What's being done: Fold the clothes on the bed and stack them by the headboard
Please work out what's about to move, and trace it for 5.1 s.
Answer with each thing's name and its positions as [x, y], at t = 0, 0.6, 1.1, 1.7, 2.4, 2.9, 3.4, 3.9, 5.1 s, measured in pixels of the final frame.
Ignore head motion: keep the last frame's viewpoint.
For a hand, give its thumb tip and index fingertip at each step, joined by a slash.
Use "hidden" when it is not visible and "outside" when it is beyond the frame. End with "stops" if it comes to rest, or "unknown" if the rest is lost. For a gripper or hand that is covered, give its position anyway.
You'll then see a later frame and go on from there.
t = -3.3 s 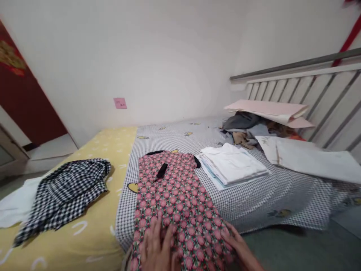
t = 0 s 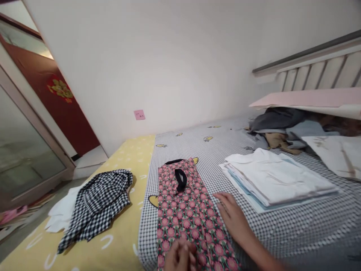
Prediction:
pink floral shirt with black collar: [187, 218] [182, 195] [181, 196] [176, 190] [195, 256] [195, 256] [195, 256] [192, 244] [186, 210]
left hand: [183, 227]/[186, 235] [178, 175]/[177, 169] [162, 173]/[162, 172] [192, 174]/[191, 167] [180, 215]/[183, 203] outside outside outside [167, 210]/[167, 205]
right hand: [218, 203]/[211, 196] [193, 190]/[194, 182] [193, 191]/[194, 183] [195, 194]/[194, 184] [194, 193]/[195, 184] outside/[237, 248] outside outside [201, 202]/[200, 201]

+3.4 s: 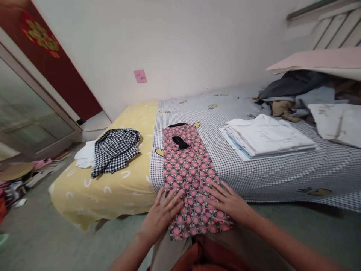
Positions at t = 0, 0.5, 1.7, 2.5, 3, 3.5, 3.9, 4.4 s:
pink floral shirt with black collar: [190, 182] [189, 174] [185, 158] [185, 156] [184, 158] [184, 158] [184, 152] [182, 152]
left hand: [170, 210]/[185, 204] [174, 202]/[183, 202] [170, 157]/[170, 155] [180, 161]/[182, 154] [175, 162]/[176, 152] [162, 186]/[169, 169] [164, 171]/[172, 165] [165, 154]/[167, 157]
right hand: [220, 202]/[205, 199] [220, 195]/[214, 199] [199, 151]/[197, 152] [195, 160]/[191, 152] [198, 162]/[196, 151] [213, 179]/[201, 166] [210, 163]/[204, 162] [205, 148]/[206, 150]

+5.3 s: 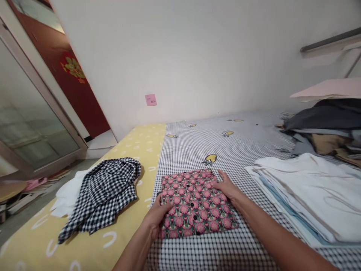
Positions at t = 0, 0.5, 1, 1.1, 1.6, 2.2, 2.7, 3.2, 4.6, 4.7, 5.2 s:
pink floral shirt with black collar: [195, 203] [193, 206] [193, 206] [193, 206] [193, 206] [193, 206] [186, 194] [203, 180] [211, 213] stops
left hand: [174, 200]/[169, 193] [175, 182]/[175, 169] [182, 195]/[179, 184] [182, 194]/[179, 184] [163, 227]/[164, 212] [161, 256]/[160, 232] [163, 252]/[163, 231] [162, 247]/[161, 226] [204, 208]/[198, 192] [200, 206]/[195, 190] [195, 204]/[192, 189]
right hand: [208, 181]/[218, 172] [197, 178]/[196, 167] [207, 199]/[207, 186] [213, 203]/[212, 189] [223, 205]/[220, 191] [207, 238]/[185, 216] [186, 198]/[182, 200] [206, 191]/[200, 184] [216, 207]/[216, 192] [216, 207]/[216, 192] [225, 198]/[219, 190]

